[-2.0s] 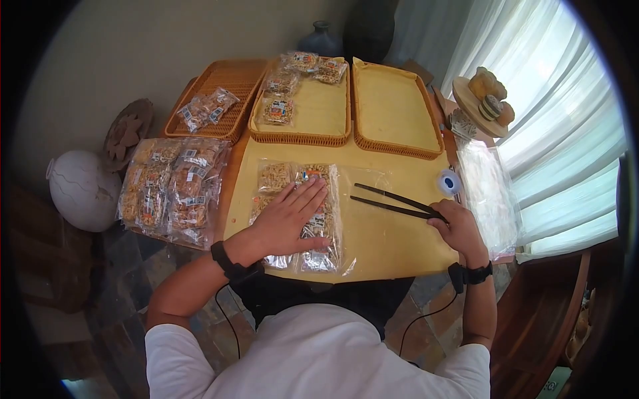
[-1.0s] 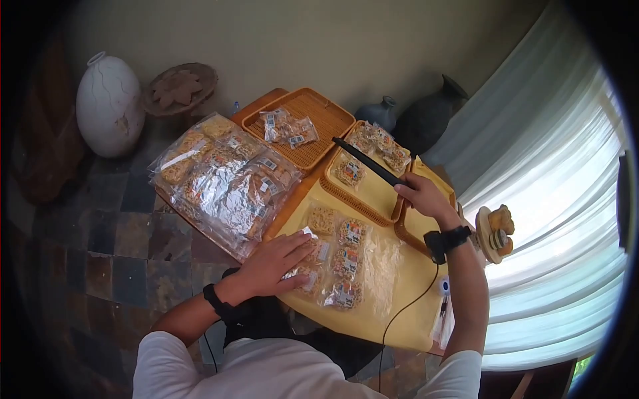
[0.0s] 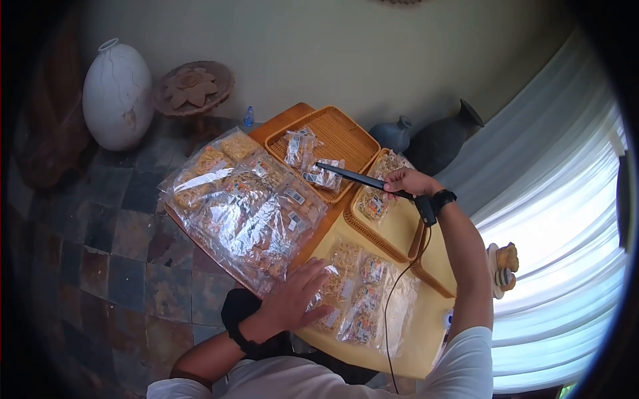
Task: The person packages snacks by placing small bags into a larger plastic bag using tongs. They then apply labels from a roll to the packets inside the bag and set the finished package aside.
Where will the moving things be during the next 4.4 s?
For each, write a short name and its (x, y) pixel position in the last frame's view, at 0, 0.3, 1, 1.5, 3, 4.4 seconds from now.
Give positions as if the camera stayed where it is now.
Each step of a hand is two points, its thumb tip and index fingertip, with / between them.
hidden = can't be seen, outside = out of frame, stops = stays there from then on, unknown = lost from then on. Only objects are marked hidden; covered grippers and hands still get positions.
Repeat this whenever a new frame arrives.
black tongs: (361, 180) (386, 209) (441, 345) (435, 345) (431, 352) (425, 363)
small packet of brown snacks: (326, 175) (345, 189) (427, 324) (420, 323) (410, 337) (386, 342)
left hand: (334, 309)/(326, 275) (334, 311)/(328, 277) (339, 311)/(335, 279) (400, 344)/(410, 341) (406, 319)/(407, 322) (369, 358)/(392, 338)
right hand: (383, 188)/(384, 193) (405, 224)/(405, 231) (450, 364)/(446, 366) (443, 362)/(439, 366) (443, 367)/(438, 368) (442, 381)/(440, 378)

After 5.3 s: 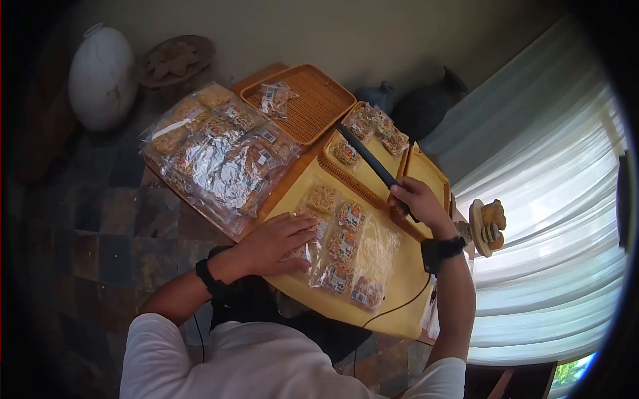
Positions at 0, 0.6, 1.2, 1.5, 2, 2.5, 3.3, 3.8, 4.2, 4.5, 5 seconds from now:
black tongs: (373, 166) (298, 119) (362, 163) (424, 263) (410, 301) (418, 289) (403, 274) (414, 271) (409, 272) (419, 274) (413, 264)
small packet of brown snacks: (275, 100) (275, 100) (334, 124) (416, 230) (399, 273) (392, 262) (369, 258) stops
right hand: (393, 186)/(392, 194) (316, 129)/(323, 138) (385, 187)/(387, 195) (442, 293)/(441, 296) (429, 322)/(428, 321) (435, 310)/(432, 310) (424, 287)/(422, 287) (430, 294)/(432, 290) (427, 290)/(427, 283) (438, 293)/(439, 285) (429, 283)/(434, 275)

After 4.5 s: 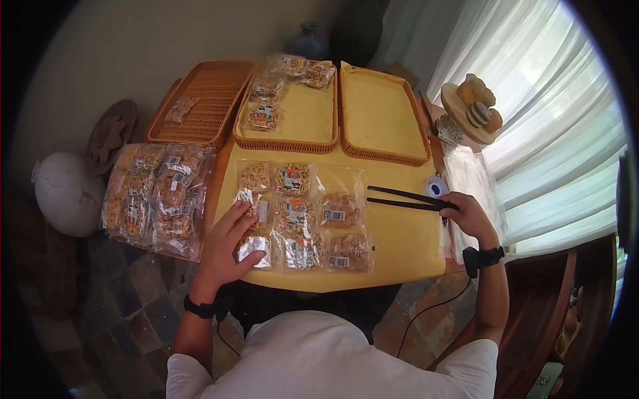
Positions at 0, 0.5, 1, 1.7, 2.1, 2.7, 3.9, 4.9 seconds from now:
black tongs: (411, 199) (397, 192) (375, 189) (403, 189) (356, 125) (195, 114) (416, 218) (426, 216)
large clear plastic bag of snack packets: (299, 215) (299, 215) (299, 215) (299, 215) (299, 215) (299, 215) (299, 215) (311, 220)
small packet of brown snacks: (181, 110) (181, 110) (181, 110) (181, 110) (181, 110) (181, 110) (399, 180) (404, 202)
right hand: (443, 213)/(441, 203) (427, 207)/(428, 194) (411, 200)/(411, 187) (438, 201)/(440, 189) (389, 147)/(393, 151) (198, 116)/(206, 123) (440, 249)/(441, 254) (452, 230)/(453, 235)

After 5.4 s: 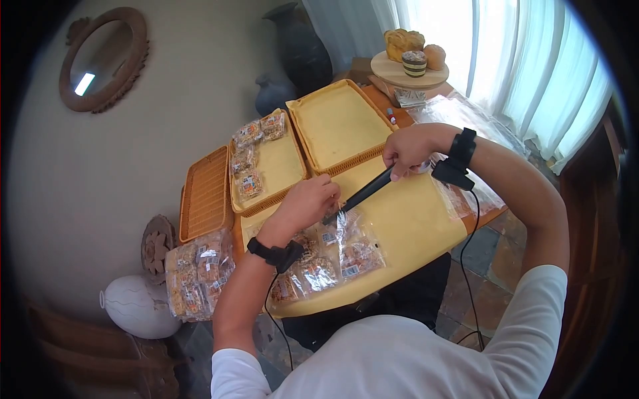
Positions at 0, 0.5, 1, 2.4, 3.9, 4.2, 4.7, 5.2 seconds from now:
black tongs: (365, 192) (393, 204) (383, 189) (390, 195) stops
large clear plastic bag of snack packets: (316, 246) (317, 249) (311, 246) (303, 246) stops
roll of white labels with blue core: (417, 159) (417, 159) (417, 159) (356, 214) (314, 248) stops
left hand: (332, 200)/(334, 198) (333, 202)/(333, 199) (325, 206)/(328, 191) (327, 265)/(325, 249) (317, 257)/(319, 252) (323, 266)/(321, 254) (322, 263)/(318, 256) (321, 263)/(315, 257)
right hand: (397, 183)/(406, 177) (431, 202)/(437, 205) (420, 186)/(424, 180) (364, 230)/(367, 224) (323, 264)/(324, 250) (324, 258)/(326, 255) (328, 257)/(330, 252) (330, 255)/(328, 247)

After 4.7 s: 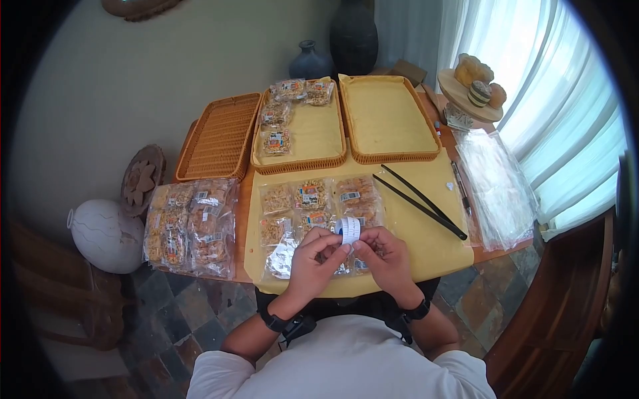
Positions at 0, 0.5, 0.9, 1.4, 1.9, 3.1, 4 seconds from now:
roll of white labels with blue core: (347, 230) (347, 231) (347, 236) (349, 237) (345, 236) (332, 230) (299, 239)
left hand: (346, 250)/(344, 241) (346, 250)/(341, 241) (346, 251)/(342, 242) (344, 252)/(341, 250) (339, 249)/(334, 240) (345, 259)/(347, 247) (302, 253)/(301, 249)
right hand: (355, 246)/(357, 241) (363, 245)/(366, 236) (357, 247)/(359, 235) (363, 248)/(366, 231) (361, 253)/(364, 236) (354, 253)/(354, 244) (373, 202)/(373, 200)

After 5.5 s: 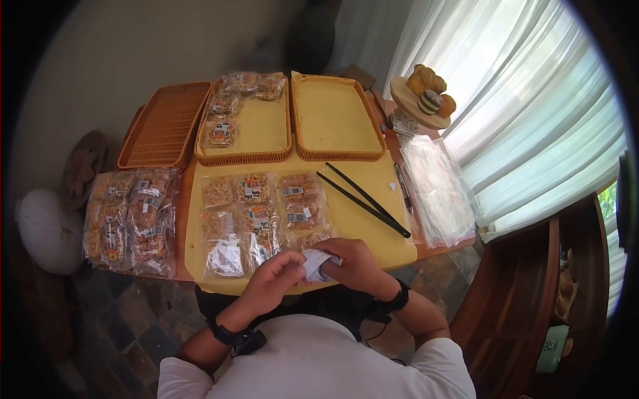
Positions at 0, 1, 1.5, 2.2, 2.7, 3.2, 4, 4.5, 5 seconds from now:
large clear plastic bag of snack packets: (263, 221) (263, 221) (263, 221) (269, 223) (271, 223) (261, 228) (130, 210) (132, 212) (140, 208)
small packet of brown snacks: (309, 240) (309, 240) (309, 240) (320, 251) (320, 258) (308, 270) (140, 241) hidden hidden
small packet of brown snacks: (304, 213) (304, 213) (304, 213) (311, 212) (311, 215) (308, 215) (139, 197) hidden hidden
small packet of brown snacks: (298, 187) (298, 187) (298, 187) (304, 188) (308, 190) (298, 186) (136, 175) hidden hidden
roll of white labels with blue core: (318, 264) (391, 173) stops
left hand: (300, 271)/(306, 269) (210, 259)/(202, 239) (204, 249)/(195, 228) (216, 223)/(205, 213) (211, 208)/(206, 215) (193, 214)/(191, 222) (90, 196)/(88, 205) (149, 229)/(148, 216) (254, 258)/(252, 246)
right hand: (322, 265)/(314, 248) (337, 207)/(341, 204) (332, 211)/(344, 208) (335, 196)/(334, 206) (328, 200)/(331, 210) (329, 190)/(331, 203) (151, 185)/(156, 196) (215, 200)/(224, 206) (446, 237)/(452, 226)

